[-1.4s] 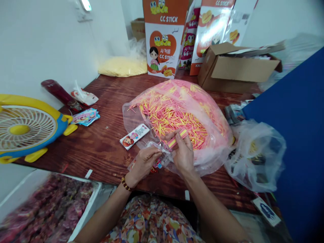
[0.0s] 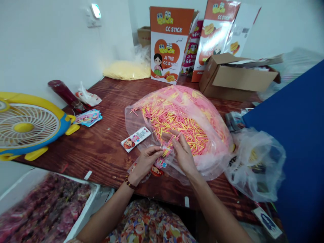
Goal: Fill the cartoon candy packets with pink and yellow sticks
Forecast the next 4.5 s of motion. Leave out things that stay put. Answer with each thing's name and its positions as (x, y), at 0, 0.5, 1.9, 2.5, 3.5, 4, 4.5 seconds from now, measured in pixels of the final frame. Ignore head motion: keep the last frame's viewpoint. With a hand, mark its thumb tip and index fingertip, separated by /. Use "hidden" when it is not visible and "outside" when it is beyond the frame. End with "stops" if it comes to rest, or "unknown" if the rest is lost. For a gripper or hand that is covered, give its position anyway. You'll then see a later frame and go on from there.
cartoon candy packet: (160, 164) (160, 160) (148, 162) (144, 164) stops
bunch of pink and yellow sticks: (169, 146) (164, 151) (151, 158) (148, 160) stops
bunch of pink and yellow sticks: hidden hidden hidden hidden (194, 139) (192, 139) (176, 156)
left hand: (164, 152)/(165, 151) (163, 147)/(164, 147) (148, 154)/(147, 149) (138, 141)/(137, 137) (138, 135)/(136, 132) (136, 132)/(136, 132) (136, 129)/(136, 131)
right hand: (172, 139)/(169, 132) (171, 144)/(165, 135) (195, 150)/(192, 150) (191, 148)/(190, 147) (191, 139)/(193, 143) (188, 140)/(186, 143) (172, 156)/(169, 150)

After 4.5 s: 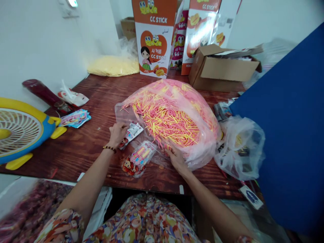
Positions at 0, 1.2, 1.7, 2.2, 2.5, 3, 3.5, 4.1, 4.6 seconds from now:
cartoon candy packet: (128, 135) (133, 139) (131, 135) (141, 155) (145, 156) (149, 154) (152, 149) (151, 143) (141, 157)
bunch of pink and yellow sticks: (169, 148) (169, 142) (169, 137) (160, 134) (174, 125) (166, 131) (157, 141) (152, 138) (143, 153)
left hand: (128, 126)/(129, 128) (138, 128)/(139, 129) (137, 126)/(137, 128) (152, 142)/(149, 147) (153, 142)/(153, 147) (155, 141)/(156, 143) (157, 137)/(156, 137) (149, 133)/(154, 133) (139, 146)/(141, 144)
right hand: (165, 149)/(163, 143) (166, 144)/(163, 144) (166, 136)/(163, 137) (156, 135)/(158, 138) (173, 118)/(170, 119) (165, 125)/(162, 123) (159, 133)/(154, 125) (159, 133)/(159, 136) (149, 148)/(151, 153)

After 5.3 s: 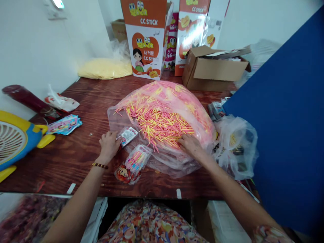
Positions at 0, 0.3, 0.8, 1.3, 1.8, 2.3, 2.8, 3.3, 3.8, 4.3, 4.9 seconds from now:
cartoon candy packet: (125, 137) (125, 137) (126, 138) (124, 140) (122, 140) (116, 140) (117, 141) (145, 158) (148, 158) (151, 157) (157, 152)
bunch of pink and yellow sticks: hidden hidden hidden hidden (183, 132) (166, 149) (165, 149) (165, 136) (170, 133) (172, 131) (165, 141)
left hand: (121, 137)/(118, 133) (124, 138)/(120, 135) (124, 137)/(119, 132) (121, 133)/(120, 131) (118, 131)/(119, 131) (115, 128)/(115, 126) (121, 127)/(119, 127) (154, 146)/(152, 147) (155, 147)/(155, 151) (156, 146)/(158, 148) (160, 142)/(161, 141)
right hand: (181, 143)/(179, 144) (179, 141)/(179, 142) (177, 142)/(177, 142) (179, 140)/(179, 141) (180, 134)/(182, 136) (163, 151)/(160, 149) (162, 151)/(160, 152) (162, 137)/(162, 139) (168, 132)/(168, 134) (171, 128)/(168, 128) (169, 128)/(161, 127)

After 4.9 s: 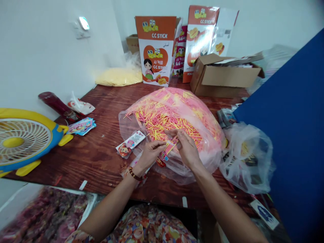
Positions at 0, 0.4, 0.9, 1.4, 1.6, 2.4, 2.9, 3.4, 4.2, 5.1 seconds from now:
cartoon candy packet: (164, 155) (166, 150) (162, 143) (163, 147) (163, 149) (161, 151) (140, 154) (140, 166) stops
bunch of pink and yellow sticks: (172, 145) (170, 143) (164, 138) (164, 142) (163, 143) (162, 144) (144, 145) (144, 160) stops
left hand: (167, 146)/(168, 145) (169, 142)/(169, 140) (160, 137)/(162, 136) (161, 139)/(164, 137) (161, 140)/(164, 138) (164, 149)/(161, 152) (145, 152)/(144, 148) (137, 159)/(136, 155) (139, 152)/(137, 149) (136, 136)/(134, 133)
right hand: (176, 133)/(169, 132) (175, 131)/(168, 128) (177, 136)/(175, 134) (169, 141)/(168, 146) (168, 142)/(167, 146) (165, 144)/(168, 147) (151, 147)/(155, 152) (155, 158)/(155, 162) (186, 149)/(185, 149) (185, 143)/(186, 147)

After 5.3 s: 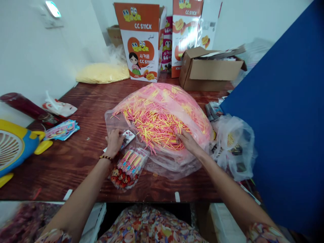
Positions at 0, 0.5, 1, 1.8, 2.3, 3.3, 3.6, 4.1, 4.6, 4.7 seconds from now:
cartoon candy packet: (124, 140) (119, 144) (115, 145) (115, 147) (112, 148) (132, 166) (142, 169) (144, 173) (148, 169) (148, 169)
bunch of pink and yellow sticks: (180, 131) (174, 144) (171, 142) (181, 143) (176, 143) (165, 156) (170, 145) (161, 147) (173, 137) (171, 138)
left hand: (124, 135)/(123, 134) (119, 133)/(119, 132) (115, 131)/(115, 130) (115, 134)/(114, 134) (114, 135)/(112, 134) (138, 149)/(137, 149) (149, 154)/(147, 156) (155, 157)/(151, 162) (156, 154)/(155, 159) (156, 154)/(155, 159)
right hand: (176, 133)/(178, 137) (170, 148)/(170, 148) (171, 143)/(168, 144) (179, 144)/(178, 146) (172, 145)/(171, 148) (161, 158)/(159, 158) (165, 147)/(164, 146) (159, 151)/(158, 153) (171, 135)/(168, 133) (169, 136)/(165, 134)

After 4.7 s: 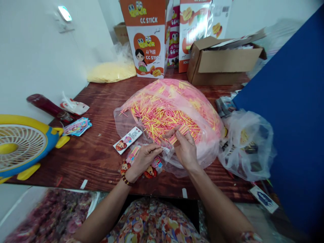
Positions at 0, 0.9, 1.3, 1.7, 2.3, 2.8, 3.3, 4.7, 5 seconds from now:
cartoon candy packet: (155, 164) (162, 145) (161, 149) (148, 153) (134, 162) stops
cartoon candy packet: (128, 140) (128, 140) (128, 140) (128, 140) (128, 140) (128, 140) (130, 138) (125, 140) (120, 138)
bunch of pink and yellow sticks: (179, 134) (163, 141) (161, 142) (150, 145) (136, 156) stops
left hand: (163, 149)/(162, 155) (160, 139)/(163, 137) (155, 136)/(158, 135) (150, 152)/(149, 152) (128, 150)/(128, 147) (132, 135)/(129, 133) (131, 134)/(127, 135) (125, 130)/(125, 131) (120, 127)/(120, 126)
right hand: (176, 132)/(172, 130) (169, 141)/(168, 141) (166, 135)/(168, 138) (156, 140)/(159, 143) (147, 154)/(149, 159) (190, 140)/(188, 141) (180, 141)/(181, 143) (178, 138)/(177, 138) (182, 138)/(180, 140)

